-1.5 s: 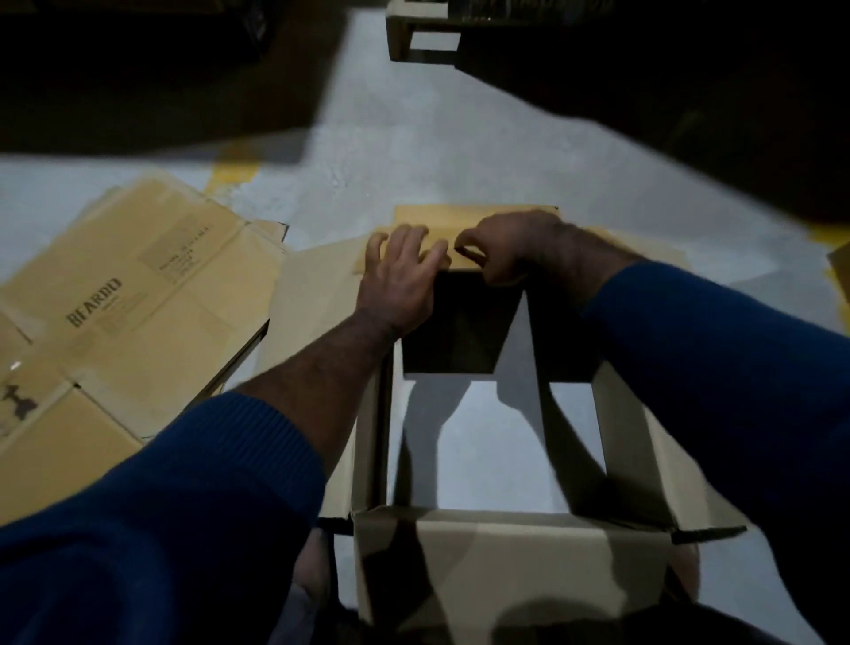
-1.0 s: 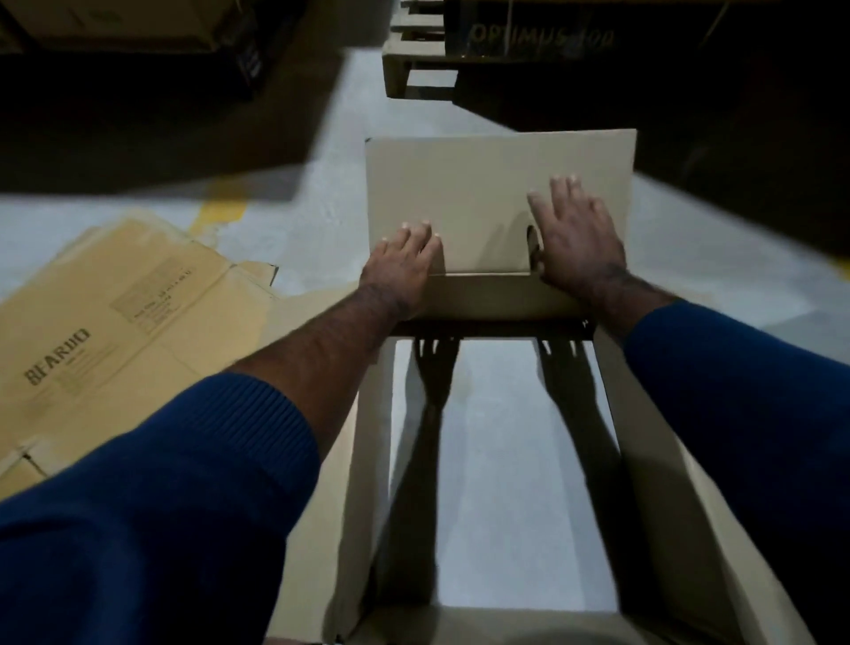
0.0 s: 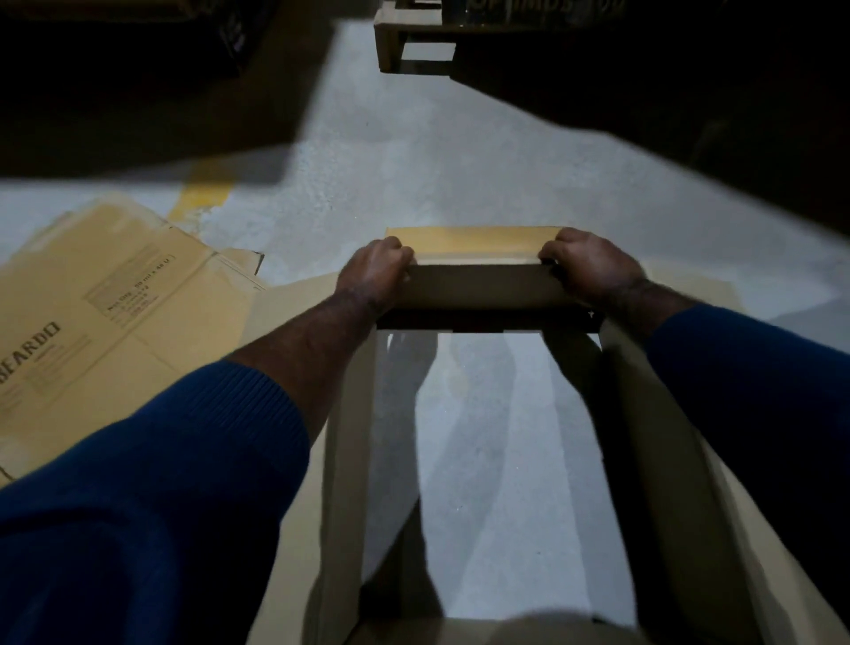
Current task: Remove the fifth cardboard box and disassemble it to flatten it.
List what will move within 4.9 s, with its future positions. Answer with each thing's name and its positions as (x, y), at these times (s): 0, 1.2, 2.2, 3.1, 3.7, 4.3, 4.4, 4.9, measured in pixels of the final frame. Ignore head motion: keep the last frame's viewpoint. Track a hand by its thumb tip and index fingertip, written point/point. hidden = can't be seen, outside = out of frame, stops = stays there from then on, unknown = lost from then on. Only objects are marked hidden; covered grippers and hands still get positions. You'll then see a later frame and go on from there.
brown Beardo cardboard box: (494, 446) (511, 491) (544, 596) outside hidden hidden hidden hidden
left hand: (403, 276)/(405, 268) (479, 412)/(474, 396) outside unknown
right hand: (562, 273)/(548, 263) (601, 441)/(591, 405) outside unknown

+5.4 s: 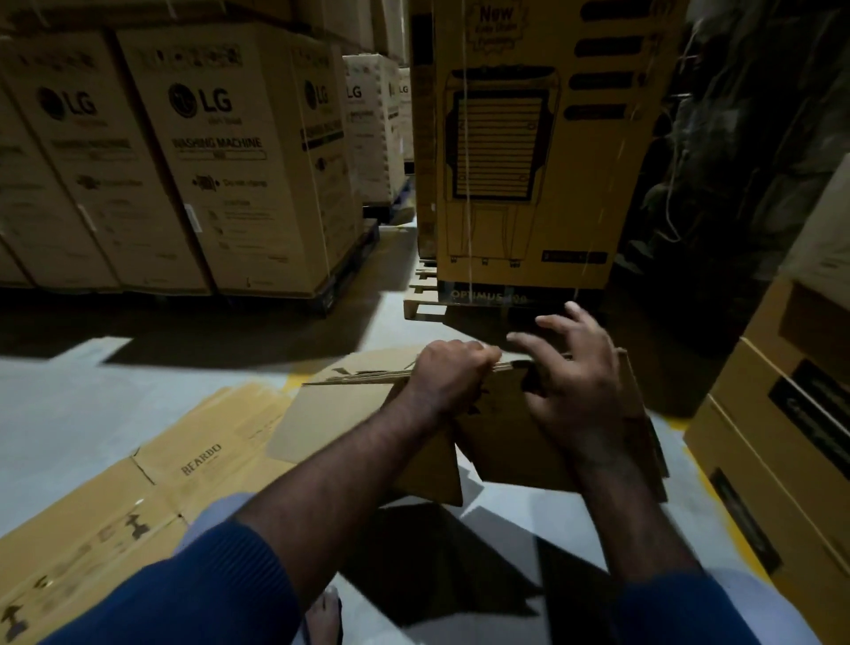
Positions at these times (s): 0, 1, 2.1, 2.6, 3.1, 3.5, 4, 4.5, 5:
brown Beardo cardboard box: (471, 423) (486, 447) (471, 494) (479, 495) (460, 512) (447, 551) (439, 587) (431, 568) (452, 562)
left hand: (486, 372)/(494, 353) (413, 410)/(418, 408) (385, 499)/(365, 530) (417, 432)/(412, 434) (433, 461)/(437, 443) (419, 475)/(426, 475) (412, 499)/(449, 517) (425, 475)/(419, 466) (426, 493)/(440, 475)
right hand: (538, 375)/(528, 329) (597, 410)/(578, 392) (482, 442)/(477, 425) (483, 449)/(471, 417) (458, 470)/(457, 447) (443, 511)/(437, 491) (451, 532)/(442, 522) (461, 541)/(456, 517) (451, 501)/(461, 480)

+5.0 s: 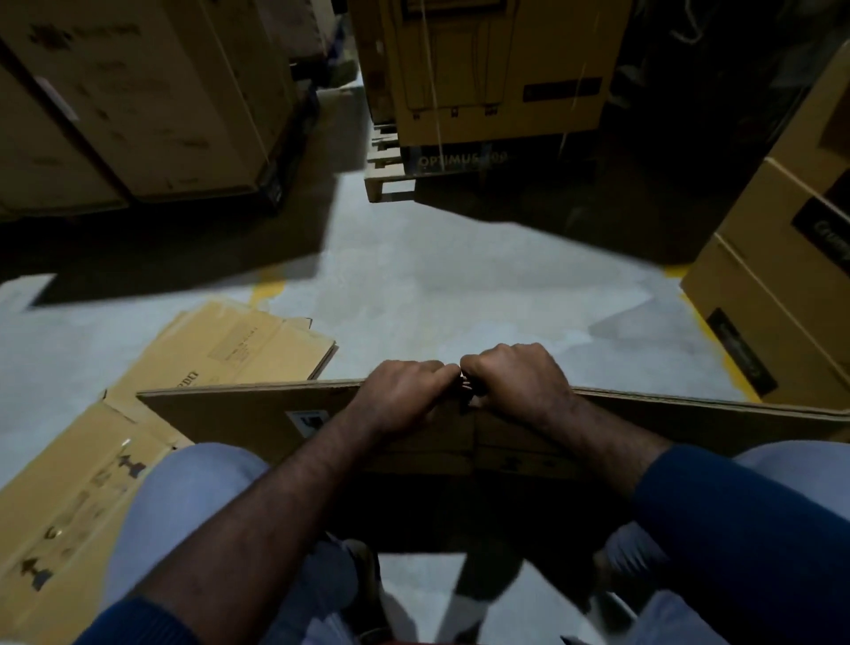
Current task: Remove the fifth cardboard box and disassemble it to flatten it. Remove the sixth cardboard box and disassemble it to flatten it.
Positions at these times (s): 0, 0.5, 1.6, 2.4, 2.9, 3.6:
brown Beardo cardboard box: (471, 452) (472, 428) (221, 366) (66, 413) (121, 450) (121, 450)
left hand: (435, 394)/(448, 371) (474, 375)/(471, 338) (188, 263)/(155, 269) (1, 372)/outside (163, 440)/(157, 436) (233, 352)/(225, 352)
right hand: (465, 398)/(474, 373) (486, 370)/(500, 358) (266, 331)/(233, 280) (43, 317)/(36, 324) (229, 408)/(201, 400) (310, 357)/(283, 340)

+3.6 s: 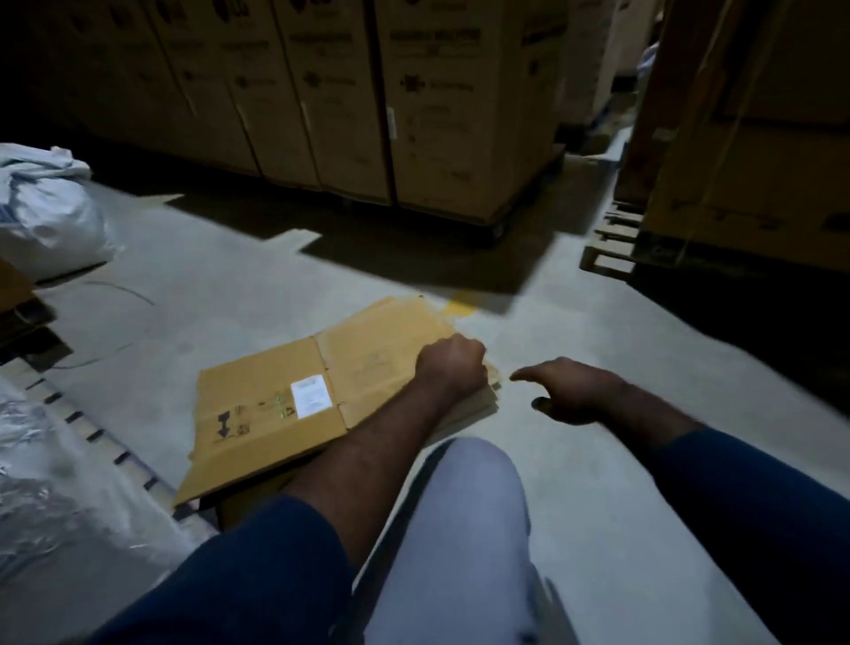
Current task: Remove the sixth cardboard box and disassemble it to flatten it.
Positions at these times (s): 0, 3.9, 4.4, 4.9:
plain-topped brown cardboard box: hidden hidden outside (687, 461)

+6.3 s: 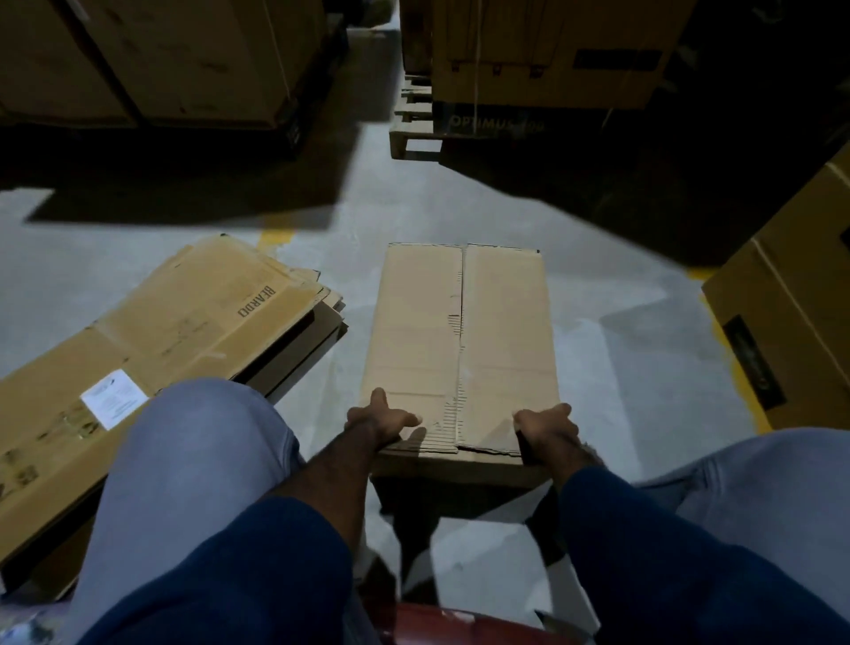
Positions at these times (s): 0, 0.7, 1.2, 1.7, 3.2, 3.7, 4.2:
plain-topped brown cardboard box: (462, 359) (464, 397) (464, 390) (489, 389) (467, 373) (473, 373) (476, 396)
left hand: (417, 421)/(387, 408) (462, 435)/(458, 449) (465, 389)/(489, 421) (554, 446)/(549, 449) (497, 413)/(495, 381) (460, 429)/(464, 409) (419, 418)/(408, 392)
right hand: (518, 419)/(553, 419) (484, 408)/(481, 420) (507, 396)/(506, 409) (573, 418)/(597, 421) (560, 375)/(566, 376) (528, 352)/(536, 344) (455, 366)/(462, 371)

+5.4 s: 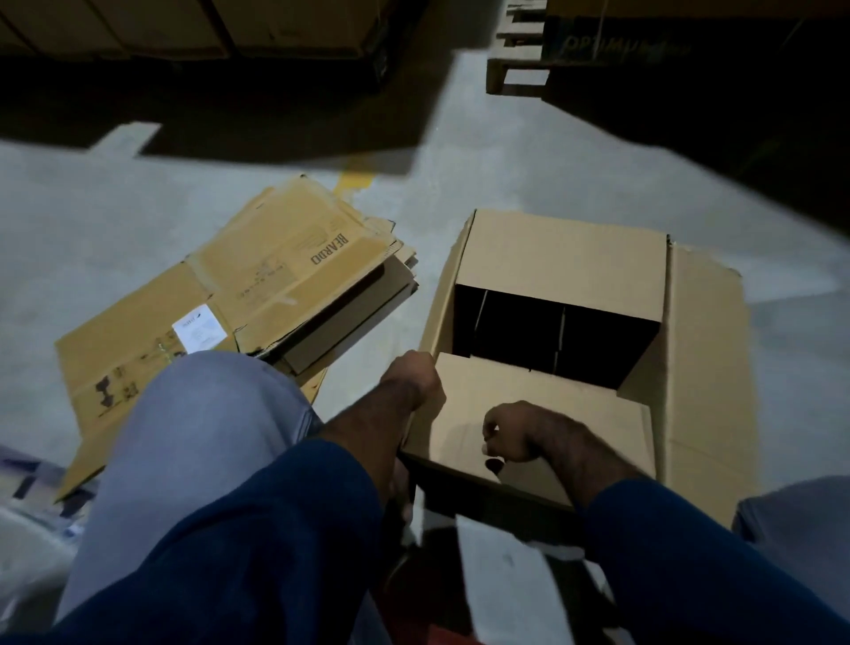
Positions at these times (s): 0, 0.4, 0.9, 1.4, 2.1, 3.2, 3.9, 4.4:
plain-topped brown cardboard box: (547, 359) (552, 358) (554, 358) (547, 357) (542, 376) (550, 375) (547, 364) (550, 343)
left hand: (427, 386)/(420, 376) (437, 347)/(421, 348) (451, 307)/(442, 317) (455, 308)/(435, 316) (476, 384)/(461, 389) (462, 504)/(471, 459) (467, 435)/(482, 421) (472, 428)/(483, 434)
right hand: (486, 449)/(493, 438) (484, 406)/(489, 404) (498, 390)/(499, 394) (526, 378)/(530, 359) (543, 389)/(547, 369) (581, 527)/(553, 477) (551, 449)/(544, 435) (537, 443)/(533, 441)

